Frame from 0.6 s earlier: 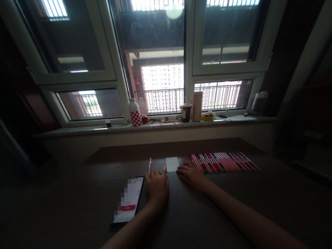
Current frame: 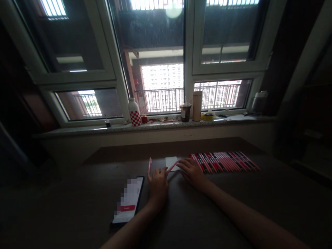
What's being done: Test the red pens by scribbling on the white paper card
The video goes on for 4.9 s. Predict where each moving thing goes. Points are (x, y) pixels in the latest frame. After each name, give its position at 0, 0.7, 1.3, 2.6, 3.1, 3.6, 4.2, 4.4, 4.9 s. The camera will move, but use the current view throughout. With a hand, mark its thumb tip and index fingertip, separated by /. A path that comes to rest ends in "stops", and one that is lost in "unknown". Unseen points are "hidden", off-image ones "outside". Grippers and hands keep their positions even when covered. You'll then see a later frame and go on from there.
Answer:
left hand: (164, 173)/(168, 168) (170, 175)/(172, 173) (168, 176)/(171, 177) (167, 176)/(171, 174) (166, 175)/(170, 174) (168, 175)/(173, 173) (168, 175)/(172, 172) (168, 176)/(172, 172) (172, 174)/(172, 173)
right hand: (182, 171)/(176, 165) (182, 171)/(178, 170) stops

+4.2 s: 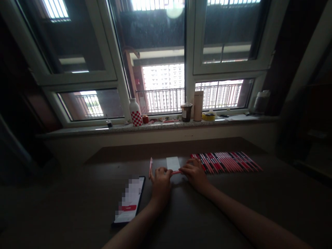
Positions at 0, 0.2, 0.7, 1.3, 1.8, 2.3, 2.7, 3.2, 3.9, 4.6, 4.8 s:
red pen: (176, 172) (175, 172) (176, 173) (176, 173) (176, 173) (177, 172) (177, 171) (184, 166) stops
thin pen refill: hidden hidden hidden hidden hidden hidden hidden (176, 169) (176, 169) (167, 170) (167, 170)
left hand: (169, 175)/(173, 172) (169, 176)/(173, 172) (173, 174)/(174, 173) (174, 175)/(175, 173) (174, 175)/(174, 176) (173, 176)/(174, 175) (173, 173)/(174, 174) (172, 173)/(172, 173) (170, 175)/(172, 172) (167, 172)/(167, 170) (166, 174)/(166, 171)
right hand: (182, 172)/(178, 170) (182, 171)/(178, 170) (182, 171)/(178, 170) (182, 172)/(177, 171) (181, 172)/(178, 171) (181, 172)/(178, 170) (183, 169)/(180, 168) (185, 166)/(183, 164) stops

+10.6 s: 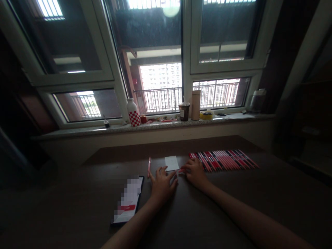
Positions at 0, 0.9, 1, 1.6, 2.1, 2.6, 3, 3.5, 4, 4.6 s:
left hand: (176, 180)/(176, 172) (178, 182)/(178, 171) (178, 182)/(178, 171) (178, 182)/(178, 172) (176, 179)/(174, 172) (175, 180)/(175, 176) (175, 180)/(176, 175) (169, 176)/(169, 170) (167, 176)/(168, 173) (166, 174)/(167, 168)

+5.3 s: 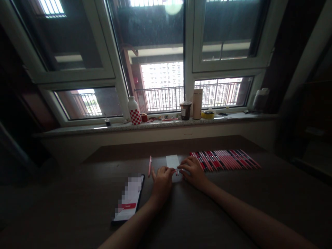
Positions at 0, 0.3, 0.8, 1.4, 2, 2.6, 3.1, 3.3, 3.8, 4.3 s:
left hand: (172, 172)/(175, 171) (173, 172)/(176, 172) (170, 171)/(174, 170) (166, 170)/(169, 168) (167, 171)/(168, 168) (165, 172)/(165, 171) (167, 172)/(166, 167) (168, 171)/(168, 167) (169, 171)/(170, 170) (167, 171)/(167, 171)

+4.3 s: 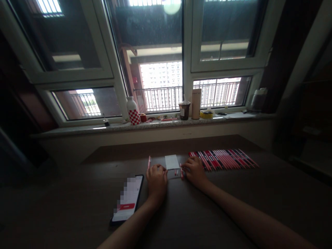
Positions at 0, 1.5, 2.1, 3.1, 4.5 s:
left hand: (166, 171)/(165, 171) (171, 174)/(171, 168) (171, 173)/(173, 172) (170, 175)/(172, 174) (169, 176)/(165, 171)
right hand: (183, 168)/(181, 168) (182, 168)/(180, 168) (181, 168)/(178, 166) (183, 167)/(180, 165) (177, 174)/(174, 171)

